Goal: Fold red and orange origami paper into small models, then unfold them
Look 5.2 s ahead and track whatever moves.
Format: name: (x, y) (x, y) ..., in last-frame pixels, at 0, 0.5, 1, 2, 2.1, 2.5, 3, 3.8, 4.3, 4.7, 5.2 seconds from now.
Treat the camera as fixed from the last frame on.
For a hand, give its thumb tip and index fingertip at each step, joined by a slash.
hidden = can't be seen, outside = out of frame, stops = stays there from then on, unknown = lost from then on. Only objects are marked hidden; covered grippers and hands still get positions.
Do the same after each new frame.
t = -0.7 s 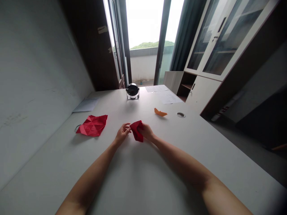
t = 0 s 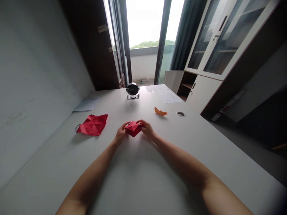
left hand: (130, 127)/(130, 122) (127, 127)/(128, 124) (128, 128)/(129, 123) (130, 131)/(132, 128) (131, 132)/(132, 127) (133, 134)/(130, 126) (130, 133)/(129, 126) (130, 132)/(130, 126) (127, 128)/(131, 127) (129, 131)/(130, 130) (129, 132)/(131, 125)
right hand: (139, 127)/(136, 124) (138, 129)/(135, 126) (140, 128)/(136, 125) (136, 132)/(131, 128) (135, 133)/(131, 128) (134, 134)/(132, 126) (137, 130)/(135, 124) (140, 131)/(135, 128) (136, 133)/(134, 133) (136, 130)/(137, 133) (137, 129)/(139, 130)

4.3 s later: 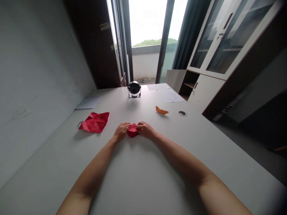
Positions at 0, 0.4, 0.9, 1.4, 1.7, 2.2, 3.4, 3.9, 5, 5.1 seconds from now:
folded red origami paper: (133, 130) (134, 131) (134, 131) (135, 131) (135, 131) (135, 131) (133, 123) (131, 126) (134, 128) (134, 128)
left hand: (128, 126)/(132, 125) (130, 128)/(132, 128) (130, 130)/(132, 123) (130, 131)/(135, 124) (132, 131)/(134, 127) (132, 131)/(134, 127) (127, 123)/(128, 123) (128, 127)/(130, 124) (130, 130)/(132, 128) (130, 130)/(133, 126)

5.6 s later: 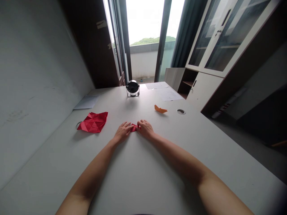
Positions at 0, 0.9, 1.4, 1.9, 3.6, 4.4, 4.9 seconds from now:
left hand: (130, 131)/(134, 126) (131, 130)/(134, 126) (133, 131)/(134, 126) (130, 129)/(134, 127) (132, 128)/(134, 121) (129, 128)/(132, 121) (130, 125)/(129, 118)
right hand: (136, 127)/(138, 127) (141, 124)/(140, 123) (142, 123)/(141, 124) (137, 128)/(135, 127) (139, 123)/(137, 122) (137, 124)/(135, 124) (137, 124)/(135, 124)

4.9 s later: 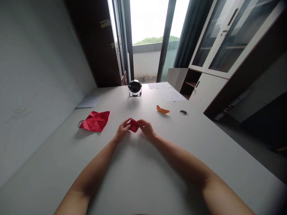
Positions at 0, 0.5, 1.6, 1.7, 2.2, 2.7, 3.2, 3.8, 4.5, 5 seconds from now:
left hand: (132, 125)/(131, 118) (130, 123)/(131, 120) (135, 127)/(135, 124) (135, 127)/(135, 123) (134, 126)/(135, 127) (129, 122)/(130, 123) (132, 124)/(132, 124) (132, 125)/(133, 124) (133, 126)/(134, 126) (134, 126)/(135, 125)

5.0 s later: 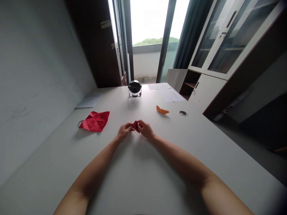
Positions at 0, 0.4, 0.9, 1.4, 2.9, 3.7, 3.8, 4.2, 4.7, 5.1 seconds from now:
folded red origami paper: (136, 126) (136, 127) (136, 127) (135, 127) (133, 127) (130, 125) (130, 125) (131, 124) (134, 125) (134, 127)
left hand: (134, 126)/(135, 125) (133, 125)/(135, 125) (134, 127)/(134, 126) (133, 126)/(133, 125) (129, 123)/(128, 123) (126, 122)/(126, 123) (126, 122)/(126, 123) (126, 121)/(126, 122) (132, 126)/(132, 124) (133, 128)/(133, 127)

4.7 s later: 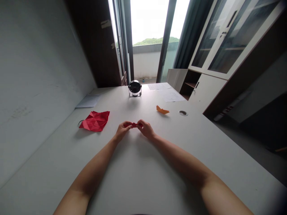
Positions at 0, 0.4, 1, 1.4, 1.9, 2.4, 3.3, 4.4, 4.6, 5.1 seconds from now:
left hand: (132, 125)/(132, 124) (133, 127)/(133, 126) (134, 128)/(133, 127) (134, 127)/(133, 127) (133, 127)/(133, 127) (131, 125)/(131, 125) (127, 122)/(129, 124) (129, 123)/(131, 125) stops

